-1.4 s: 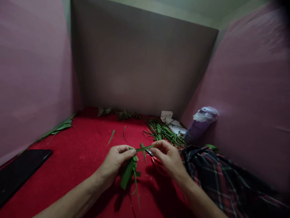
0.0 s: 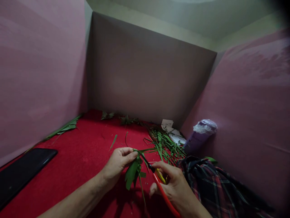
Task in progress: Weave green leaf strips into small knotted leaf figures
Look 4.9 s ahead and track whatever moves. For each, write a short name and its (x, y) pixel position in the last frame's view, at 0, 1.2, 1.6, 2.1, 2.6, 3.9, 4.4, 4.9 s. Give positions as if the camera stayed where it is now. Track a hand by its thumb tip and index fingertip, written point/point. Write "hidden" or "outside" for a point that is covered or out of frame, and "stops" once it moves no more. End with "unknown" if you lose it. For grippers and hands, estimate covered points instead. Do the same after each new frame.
woven green leaf figure: (135, 165) (136, 166) (136, 166) (135, 165) (133, 163) (144, 172) (143, 174) (143, 177)
scissors with yellow and red handles: (157, 174) (154, 178) (163, 166) (152, 153) (155, 152) (159, 155) stops
left hand: (140, 153)/(138, 160) (140, 153)/(138, 160) (140, 153)/(141, 159) (138, 152)/(138, 156) (139, 151)/(137, 156) (141, 157)/(139, 159) (142, 159)/(141, 160) (142, 160)/(141, 162)
right hand: (151, 186)/(150, 172) (146, 182)/(146, 173) (155, 163)/(157, 159) (156, 153)/(150, 150) (153, 154)/(149, 153) (154, 155)/(143, 164) (145, 170)/(141, 168) (145, 171)/(142, 178)

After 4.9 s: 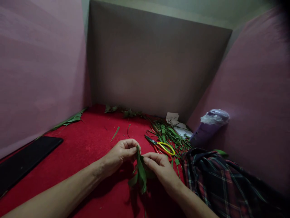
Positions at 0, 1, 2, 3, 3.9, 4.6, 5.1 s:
woven green leaf figure: (140, 165) (142, 165) (140, 164) (142, 155) (142, 157) (141, 158) (141, 159)
left hand: (140, 148)/(139, 151) (143, 155)/(143, 154) (144, 162)/(146, 153) (143, 157)/(143, 149) (143, 149)/(138, 154) (144, 154)/(141, 155) (145, 156)/(141, 154)
right hand: (143, 159)/(140, 166) (145, 155)/(144, 164) (142, 162)/(141, 161) (143, 161)/(144, 161) (144, 161)/(144, 165) (143, 162)/(145, 168) (143, 163)/(142, 166)

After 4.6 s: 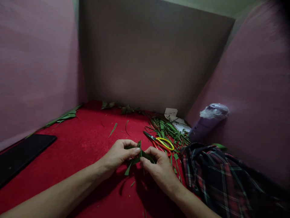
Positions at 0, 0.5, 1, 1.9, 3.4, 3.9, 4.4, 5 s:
left hand: (143, 150)/(140, 151) (144, 152)/(140, 151) (143, 151)/(141, 149) (142, 149)/(141, 149) (142, 149)/(141, 149) (143, 152)/(143, 150) (144, 158)/(143, 150) (143, 156)/(144, 146)
right hand: (142, 158)/(144, 164) (141, 159)/(140, 163) (143, 152)/(141, 160) (138, 159)/(140, 159) (139, 158)/(141, 162) (139, 159)/(143, 162) (140, 157)/(143, 162) (140, 154)/(144, 158)

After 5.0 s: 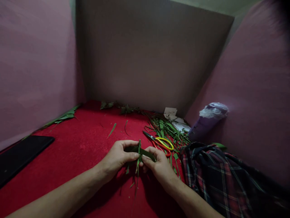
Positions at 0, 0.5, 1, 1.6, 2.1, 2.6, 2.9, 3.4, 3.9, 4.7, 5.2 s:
woven green leaf figure: (140, 153) (141, 152) (140, 151) (141, 152) (141, 151) (140, 156) (141, 159) (142, 163) (140, 157) (140, 162) (140, 158)
left hand: (143, 157)/(143, 147) (142, 157)/(141, 144) (141, 155)/(141, 144) (143, 160)/(145, 149) (144, 157)/(146, 153) (142, 150)/(143, 149) (143, 155)/(142, 151) (145, 157)/(143, 153) (142, 146)/(139, 150) (144, 154)/(143, 155) (141, 150)/(140, 153)

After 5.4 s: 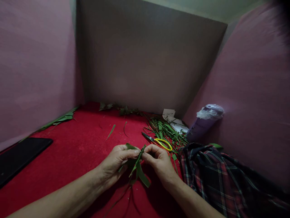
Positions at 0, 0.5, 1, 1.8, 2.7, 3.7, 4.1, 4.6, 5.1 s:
woven green leaf figure: (139, 160) (139, 158) (140, 157) (139, 161) (138, 159) (138, 160) (138, 161) (139, 161) (142, 153)
left hand: (141, 153)/(138, 155) (138, 150)/(138, 151) (140, 152)/(141, 154) (141, 152)/(142, 156) (142, 152)/(141, 153) (141, 151)/(141, 153) (143, 152)/(142, 154) (143, 154)/(142, 156) (140, 152)/(139, 143)
right hand: (141, 153)/(144, 157) (142, 151)/(145, 156) (142, 152)/(145, 156) (141, 153)/(145, 156) (142, 152)/(145, 155) (141, 152)/(144, 157) (142, 154)/(145, 158) (141, 154)/(146, 159) (147, 147)/(150, 152)

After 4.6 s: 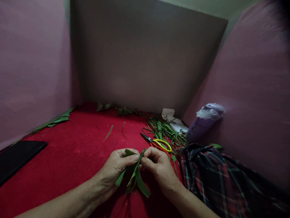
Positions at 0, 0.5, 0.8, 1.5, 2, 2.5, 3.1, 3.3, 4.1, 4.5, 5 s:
woven green leaf figure: (137, 165) (140, 155) (140, 155) (144, 160) (143, 160) (143, 158) (139, 162) (140, 161) (137, 168) (139, 167) (139, 170)
left hand: (141, 157)/(140, 159) (138, 155)/(137, 145) (136, 151)/(133, 143) (129, 142)/(127, 136) (142, 161)/(135, 163) (138, 160)/(131, 168) (142, 156)/(136, 160) (143, 158)/(136, 163) (144, 163)/(137, 164) (143, 160)/(139, 163) (143, 166)/(139, 168)
right hand: (139, 157)/(144, 161) (146, 149)/(149, 154) (152, 142)/(147, 148) (146, 153)/(148, 156) (144, 153)/(146, 156) (146, 150)/(146, 155) (143, 153)/(141, 160) (144, 154)/(144, 158) (142, 161)/(144, 169) (143, 159)/(146, 168) (142, 164)/(143, 175)

